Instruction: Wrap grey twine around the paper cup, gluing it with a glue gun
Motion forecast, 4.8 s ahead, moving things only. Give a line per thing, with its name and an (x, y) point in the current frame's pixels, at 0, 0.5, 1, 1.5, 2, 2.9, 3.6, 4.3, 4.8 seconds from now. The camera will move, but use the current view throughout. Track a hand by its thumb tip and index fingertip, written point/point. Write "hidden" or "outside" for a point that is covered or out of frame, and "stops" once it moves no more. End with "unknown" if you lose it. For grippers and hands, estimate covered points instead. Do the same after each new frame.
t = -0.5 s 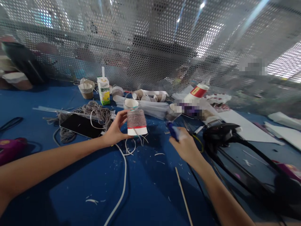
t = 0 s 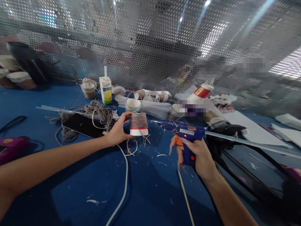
blue hot glue gun: (186, 133) (176, 140) (179, 139) (182, 137) (180, 136) (165, 139) stops
left hand: (137, 136)/(134, 114) (136, 136)/(134, 115) (136, 137)/(134, 115) (136, 135)/(132, 114) (136, 135)/(131, 113) (135, 135)/(132, 114) (135, 137)/(132, 115) (136, 138)/(132, 117) (137, 143)/(134, 117)
right hand: (178, 137)/(172, 140) (164, 144)/(168, 132) (166, 143)/(170, 132) (168, 142)/(172, 131) (167, 139)/(171, 130) (150, 160)/(151, 146) (165, 148)/(162, 145) (181, 133)/(181, 138) (185, 134)/(193, 134)

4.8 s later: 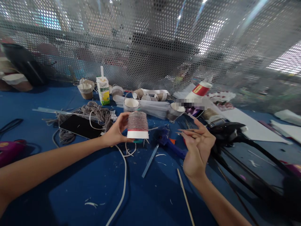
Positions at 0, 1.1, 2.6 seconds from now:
right hand: (184, 133)/(191, 132) (172, 136)/(177, 133) (173, 149)/(172, 144)

